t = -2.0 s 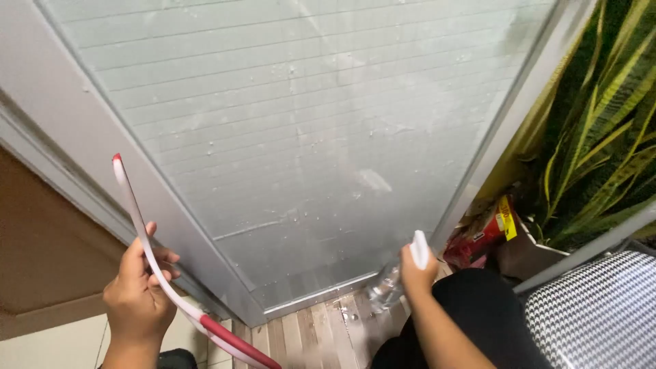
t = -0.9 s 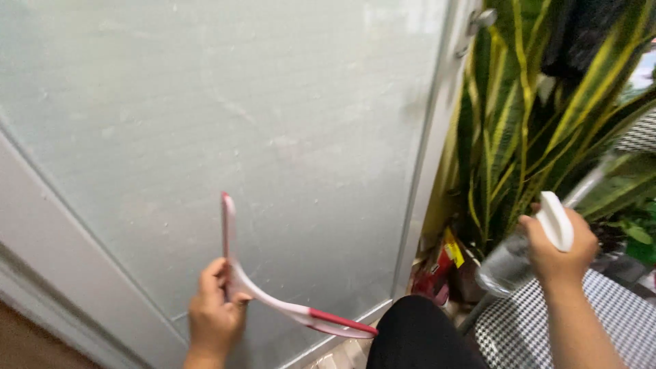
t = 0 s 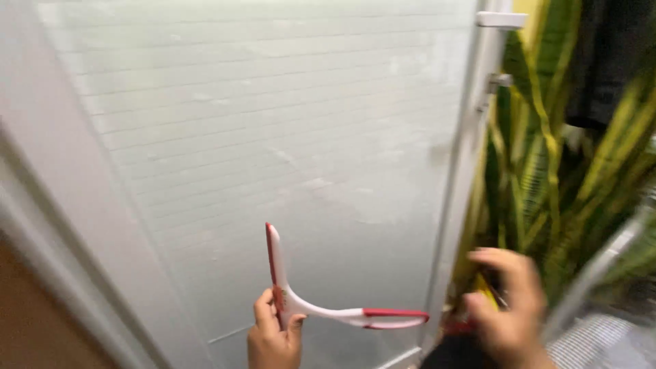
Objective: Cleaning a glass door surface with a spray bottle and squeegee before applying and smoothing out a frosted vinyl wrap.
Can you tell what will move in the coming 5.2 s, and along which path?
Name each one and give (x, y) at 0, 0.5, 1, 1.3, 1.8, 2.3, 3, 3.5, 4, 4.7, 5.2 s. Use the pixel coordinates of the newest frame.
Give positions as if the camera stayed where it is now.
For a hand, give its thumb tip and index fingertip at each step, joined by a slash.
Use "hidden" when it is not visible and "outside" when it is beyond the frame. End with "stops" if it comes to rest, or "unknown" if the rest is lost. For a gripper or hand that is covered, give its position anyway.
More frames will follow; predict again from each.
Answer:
red and white squeegee: (302, 306) (244, 305) (329, 288) (307, 274) (361, 230) (346, 243) stops
left hand: (300, 317)/(272, 289) (242, 319)/(214, 315) (319, 310)/(300, 289) (301, 293)/(283, 275) (231, 296)/(203, 273) (243, 295)/(211, 271) (246, 298)/(199, 272) stops
right hand: (471, 294)/(477, 258) (326, 277)/(340, 231) (322, 290)/(315, 278) (307, 275)/(300, 258) (364, 230)/(361, 222) (344, 243)/(355, 243) (337, 241)/(340, 237) (338, 240)/(341, 236) stops

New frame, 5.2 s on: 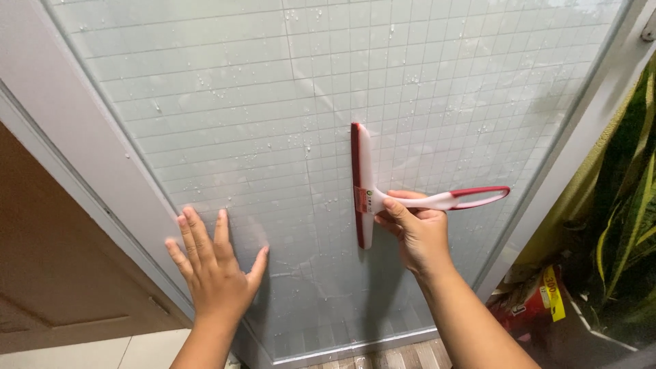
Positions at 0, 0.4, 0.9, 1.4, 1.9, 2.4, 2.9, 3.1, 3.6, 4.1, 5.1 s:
red and white squeegee: (390, 202) (391, 201) (393, 201) (395, 200) (400, 200) (405, 198) (414, 197) (419, 196) (433, 193) (450, 190) (486, 186)
right hand: (388, 201)/(389, 195) (388, 200)/(391, 195) (391, 200)/(392, 195) (395, 200)/(396, 195) (399, 199)/(401, 194) (406, 198)/(407, 193) (416, 197)/(416, 191) (422, 196)/(422, 191) (435, 193)/(435, 187) (453, 188)/(452, 184) (488, 182)/(494, 181)

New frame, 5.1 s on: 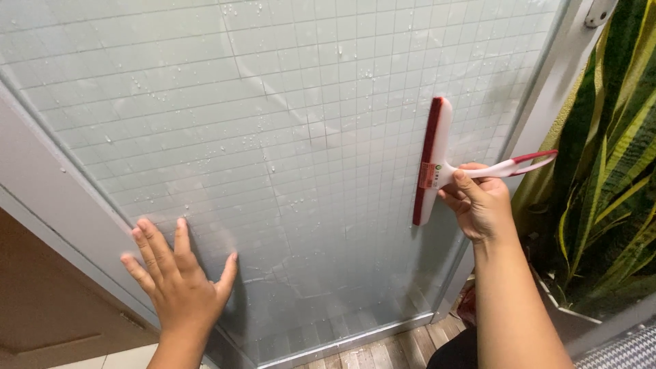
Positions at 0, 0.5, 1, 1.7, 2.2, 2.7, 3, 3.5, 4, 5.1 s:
red and white squeegee: (456, 175) (474, 170) (500, 166) (522, 164) (540, 169) (409, 180) (443, 172) (512, 165) (522, 165) (394, 174)
right hand: (458, 172)/(463, 170) (475, 165)/(486, 167) (500, 162)/(512, 167) (523, 159)/(534, 166) (540, 162)/(551, 177) (410, 179)/(421, 178) (445, 169)/(459, 168) (513, 159)/(524, 165) (522, 160)/(534, 166) (393, 170)/(409, 170)

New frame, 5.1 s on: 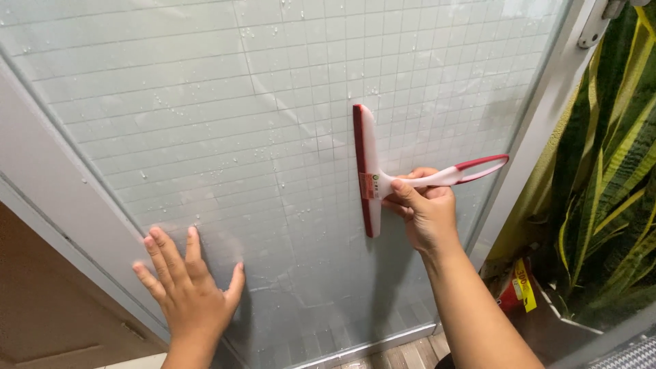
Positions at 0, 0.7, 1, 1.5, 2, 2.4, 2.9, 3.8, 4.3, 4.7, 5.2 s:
red and white squeegee: (397, 184) (441, 175) (456, 172) (505, 168) (518, 172) (408, 183) (504, 171) (368, 231) (348, 237) (284, 234) (338, 234)
left hand: (240, 265)/(190, 232) (240, 265)/(188, 231) (239, 266)/(186, 231) (238, 263)/(186, 230) (236, 266)/(183, 232) (236, 267)/(184, 232) (231, 267)/(181, 232) (370, 335)/(376, 329) (364, 314)/(380, 305) (238, 305)/(247, 297) (261, 266)/(280, 239)
right hand: (396, 181)/(411, 180) (444, 173)/(460, 172) (458, 168)/(472, 169) (505, 163)/(518, 167) (516, 170)/(530, 172) (410, 182)/(422, 179) (503, 167)/(517, 169) (340, 249)/(348, 230) (325, 245)/(320, 234) (341, 240)/(350, 196) (370, 254)/(373, 253)

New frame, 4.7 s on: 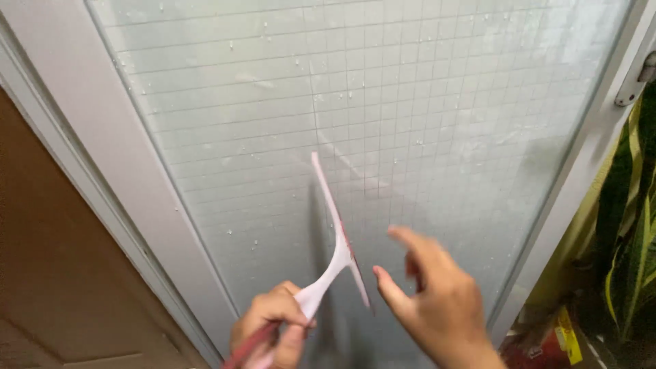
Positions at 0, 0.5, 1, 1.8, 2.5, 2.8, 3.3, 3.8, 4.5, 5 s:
red and white squeegee: (336, 264) (378, 266) (401, 239) (369, 234) (348, 238) (333, 240) (310, 245) (265, 256) (204, 274) (224, 256)
left hand: (297, 325)/(302, 318) (310, 291)/(325, 267) (374, 253)/(375, 245) (345, 249)/(346, 243) (322, 252)/(321, 242) (306, 255)/(303, 244) (280, 264)/(277, 253) (233, 275)/(229, 265) (169, 297)/(165, 289) (188, 282)/(182, 271)
right hand: (381, 272)/(392, 232) (407, 287)/(409, 287) (437, 254)/(436, 214) (428, 257)/(437, 211) (429, 257)/(437, 212) (428, 257)/(437, 212) (427, 258)/(439, 212) (424, 259)/(440, 211) stops

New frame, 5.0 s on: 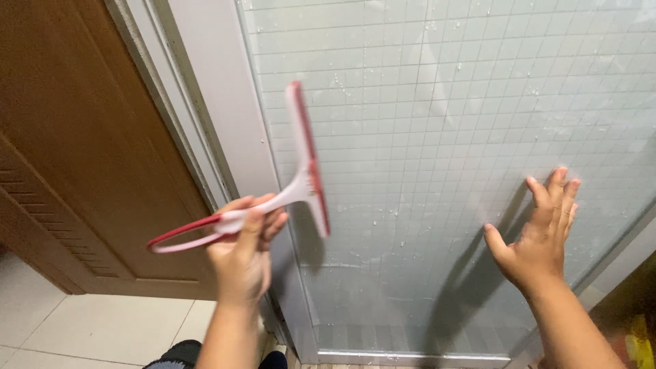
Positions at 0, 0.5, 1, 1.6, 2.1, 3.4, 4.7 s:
red and white squeegee: (291, 194) (328, 185) (254, 189) (305, 205) (412, 213) (312, 214) (410, 227)
left hand: (258, 212)/(252, 201) (298, 196)/(294, 186) (224, 205)/(218, 197) (275, 221)/(272, 212) (385, 222)/(385, 216) (284, 227)/(282, 221) (386, 237)/(386, 230)

